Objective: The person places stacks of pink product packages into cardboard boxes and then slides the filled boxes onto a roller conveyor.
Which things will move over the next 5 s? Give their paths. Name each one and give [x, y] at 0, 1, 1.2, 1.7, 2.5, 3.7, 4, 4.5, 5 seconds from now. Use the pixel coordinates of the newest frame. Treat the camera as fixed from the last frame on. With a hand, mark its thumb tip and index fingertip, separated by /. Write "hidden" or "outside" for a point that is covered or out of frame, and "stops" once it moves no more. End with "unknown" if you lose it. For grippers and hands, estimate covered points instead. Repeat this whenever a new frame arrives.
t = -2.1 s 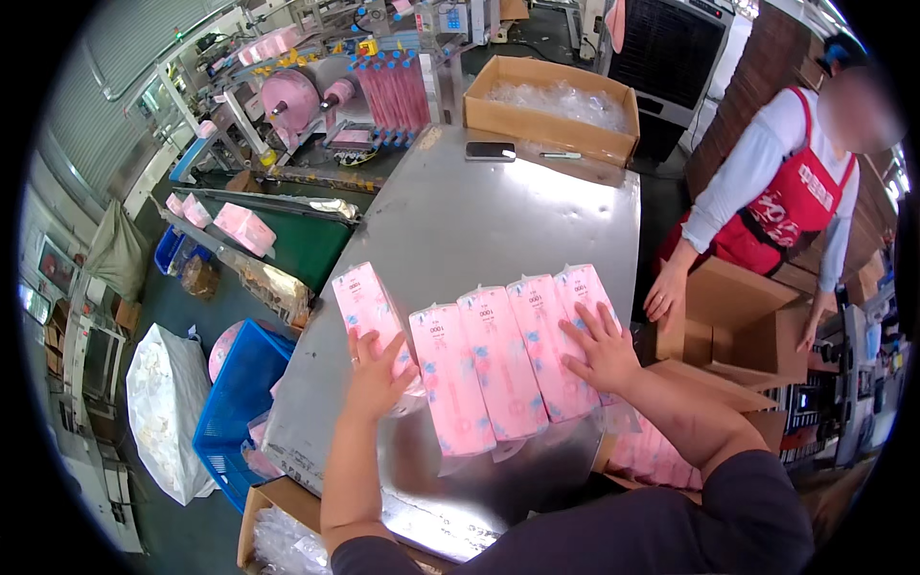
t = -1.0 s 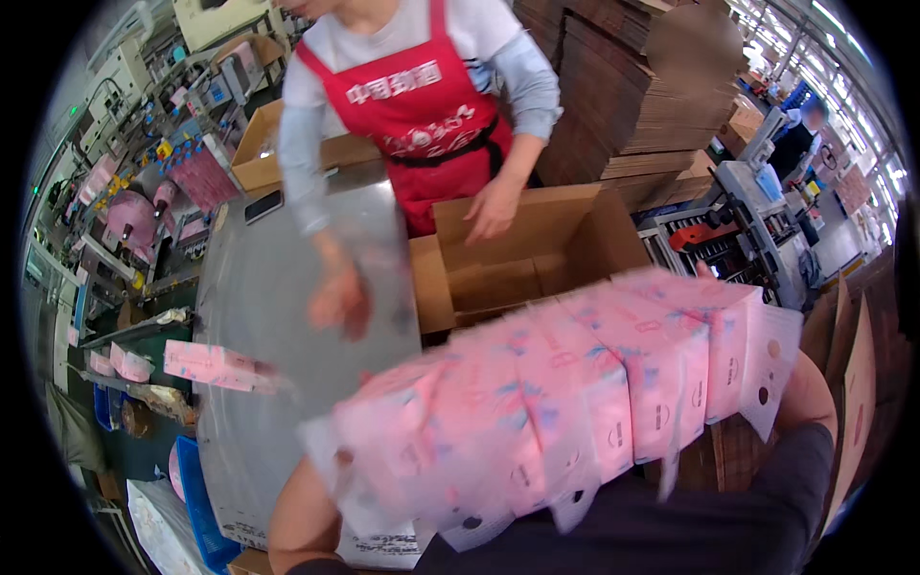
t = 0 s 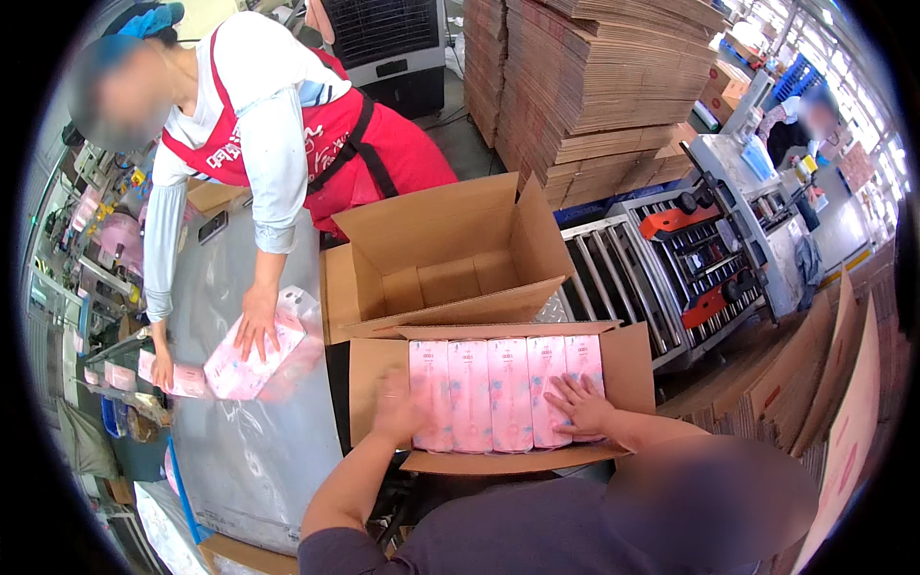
cardboard box: [503, 400] [508, 395] [528, 378] [674, 261] [720, 261] hidden hidden hidden hidden
cardboard box: [854, 438] [854, 438] [854, 438] [854, 438] [854, 438] [533, 424] [496, 448] [544, 466] [578, 434]
left hand: [428, 416]/[415, 374] [426, 397]/[400, 374] [431, 405]/[415, 397] [598, 296]/[572, 281] [503, 408]/[496, 403] [379, 481]/[362, 479] [432, 439]/[403, 431] [380, 401]/[361, 399] [503, 428]/[487, 380]
right hand: [556, 426]/[549, 391] [546, 419]/[556, 394] [560, 390]/[559, 365] [655, 280]/[660, 263] [646, 367]/[655, 351] [711, 312]/[747, 282] [597, 362]/[592, 343] [610, 404]/[619, 383] [572, 308]/[563, 284]

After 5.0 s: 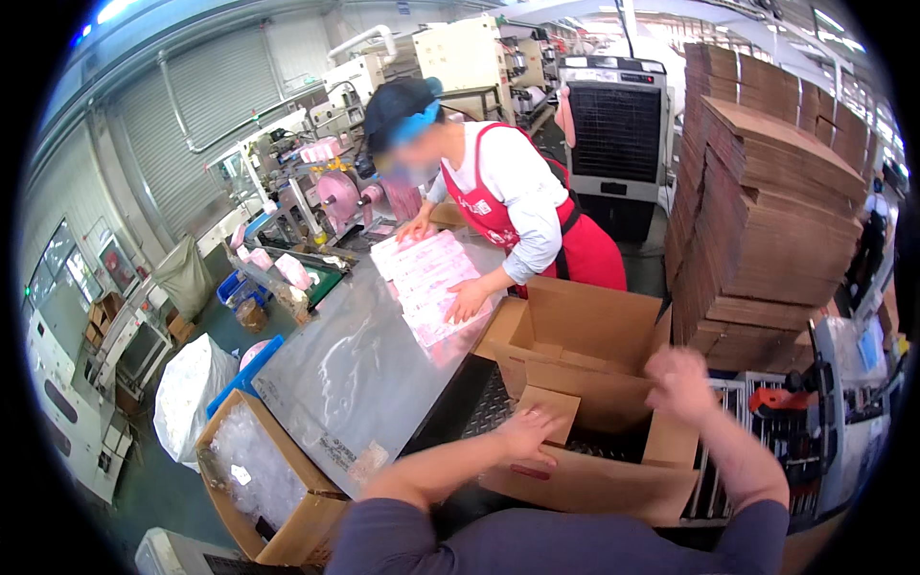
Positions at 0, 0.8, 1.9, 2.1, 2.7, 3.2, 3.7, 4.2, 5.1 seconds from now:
cardboard box: [597, 438] [572, 426] [575, 455] [557, 432] [549, 430] [540, 437] stops
small clear plastic pieces: hidden hidden hidden hidden hidden hidden hidden [319, 513] [279, 495]
left hand: [552, 456]/[567, 417] [491, 400]/[501, 420] [500, 430]/[491, 426] [471, 419]/[467, 426] [387, 421]/[386, 413] [308, 496]/[292, 484] [293, 494]/[289, 490] [325, 517]/[324, 519] [266, 491]/[272, 491]
right hand: [650, 392]/[652, 373] [688, 460]/[670, 461] [693, 488]/[686, 497] [682, 465]/[677, 474] [627, 484]/[669, 452] [643, 483]/[659, 462] [647, 486]/[671, 463] [654, 483]/[669, 463] [633, 478]/[665, 450]

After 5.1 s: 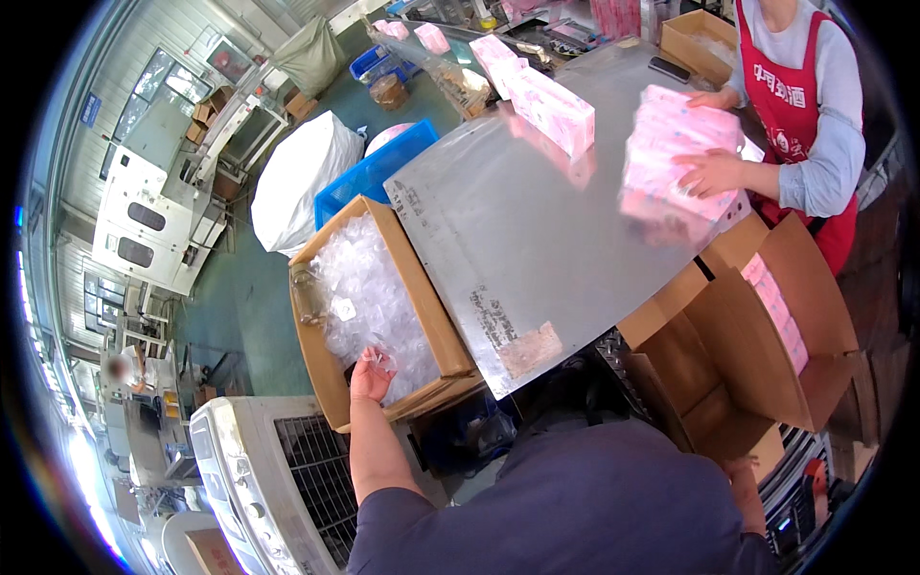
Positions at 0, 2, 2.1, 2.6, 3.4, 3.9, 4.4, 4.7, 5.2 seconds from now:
row of pink packages: hidden hidden hidden hidden hidden hidden hidden [550, 136] [556, 112]
small clear plastic pieces: [379, 358] [398, 361] [394, 365] [389, 322] hidden hidden hidden hidden hidden
left hand: [363, 352]/[371, 350] [396, 354]/[399, 355] [392, 357]/[397, 357] [388, 325]/[389, 321] [713, 437]/[732, 421] [354, 314]/[332, 320] [403, 332]/[384, 324] [384, 307]/[374, 307] [522, 123]/[485, 104]
right hand: [719, 464]/[752, 455] [716, 468]/[743, 460] [718, 465]/[746, 458] [716, 466]/[746, 459] [716, 470]/[731, 456] [740, 450]/[752, 435] [683, 371]/[689, 352] [622, 300]/[624, 279] [548, 194]/[562, 155]

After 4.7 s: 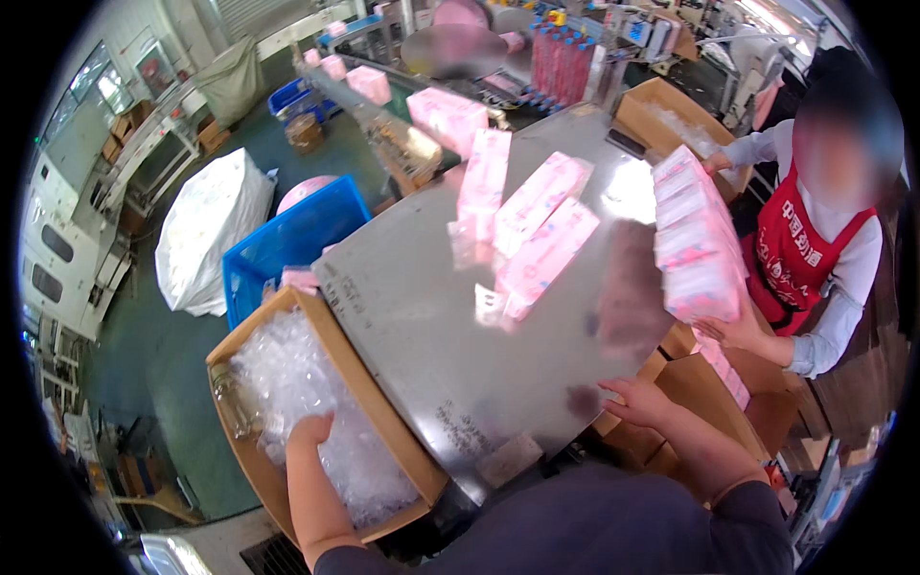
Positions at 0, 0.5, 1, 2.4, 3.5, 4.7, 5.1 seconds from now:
row of pink packages: [525, 230] [534, 202] [594, 226] [553, 322] [657, 453] [635, 451] [635, 451]
row of pink packages: hidden hidden hidden hidden hidden [635, 309] [611, 269]
left hand: [326, 413]/[312, 409] [492, 210]/[447, 180] [548, 201]/[535, 156] [449, 292]/[444, 277] [622, 419]/[637, 395] [638, 296]/[634, 265] [603, 267]/[597, 238]
right hand: [604, 407]/[601, 384] [522, 298]/[537, 253] unknown

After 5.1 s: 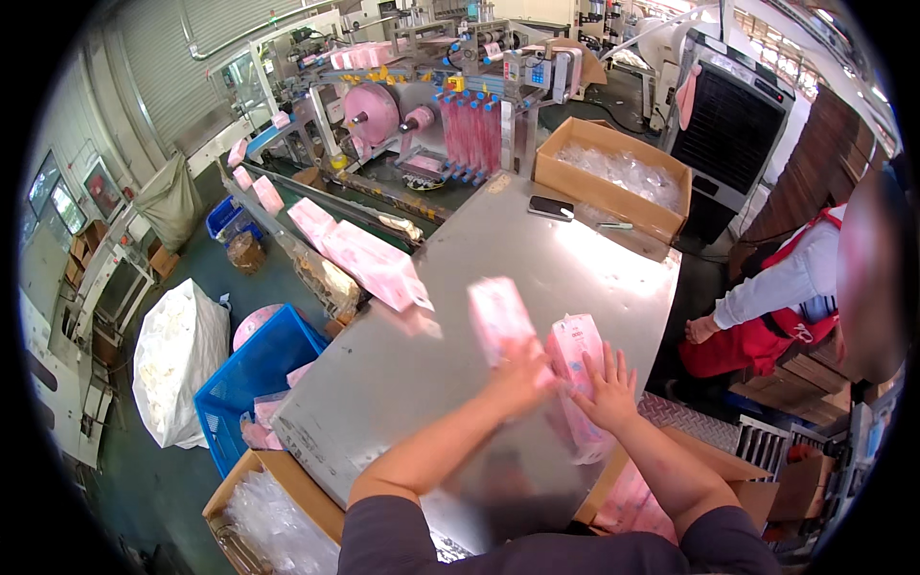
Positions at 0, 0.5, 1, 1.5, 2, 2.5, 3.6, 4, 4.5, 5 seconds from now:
cardboard box: [668, 489] [668, 489] [668, 489] [668, 489] [668, 489] [668, 489] [668, 489] [668, 489] [701, 511] [700, 492]
row of pink packages: [553, 367] [518, 349] [510, 346] [513, 397] [522, 385] [565, 402] [760, 507] [759, 507] [805, 498] [805, 498]
left hand: [544, 367]/[530, 336] [519, 363]/[508, 337] [500, 378]/[490, 357] [501, 348]/[486, 312] [437, 401]/[437, 385] [418, 385]/[431, 376] [646, 510]/[645, 469] [629, 527]/[649, 492] [651, 516]/[645, 479] [654, 506]/[648, 459]
right hand: [570, 394]/[585, 355] [561, 378]/[567, 347] [563, 360]/[569, 331] [582, 413]/[588, 383] [580, 407]/[581, 379] [618, 382]/[596, 378] [735, 502]/[727, 505] [692, 546]/[700, 520] [743, 521]/[760, 503] [740, 475]/[754, 457]

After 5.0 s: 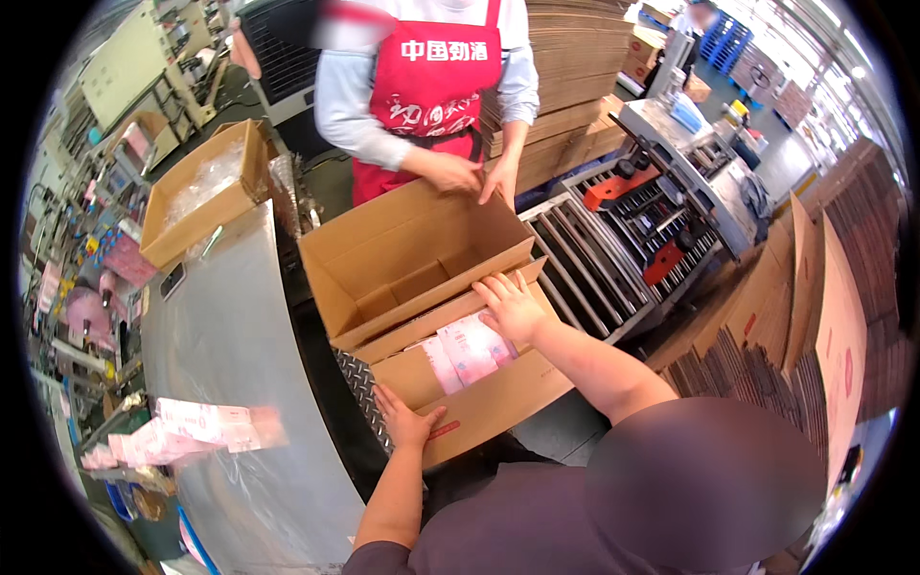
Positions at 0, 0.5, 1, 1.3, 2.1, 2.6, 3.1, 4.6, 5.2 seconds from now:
cardboard box: [460, 367] [486, 371] [591, 255] [619, 229] [686, 221] [686, 221] hidden hidden hidden
cardboard box: [841, 345] [841, 345] [841, 345] [841, 345] [841, 345] [833, 354] [563, 360] [483, 373] [453, 396]
left hand: [440, 410]/[381, 386] [408, 415]/[391, 407] [534, 304]/[510, 302] [575, 266]/[553, 259] [484, 398]/[481, 397] [458, 408]/[453, 397] [397, 484]/[376, 480] [489, 417]/[458, 387] [360, 424]/[331, 424]
right hand: [483, 318]/[482, 288] [515, 382]/[509, 355] [585, 275]/[582, 255] [619, 241]/[618, 224] [715, 363]/[731, 341] [811, 396]/[820, 399] [722, 276]/[728, 257] [522, 310]/[500, 291] [548, 309]/[548, 306]

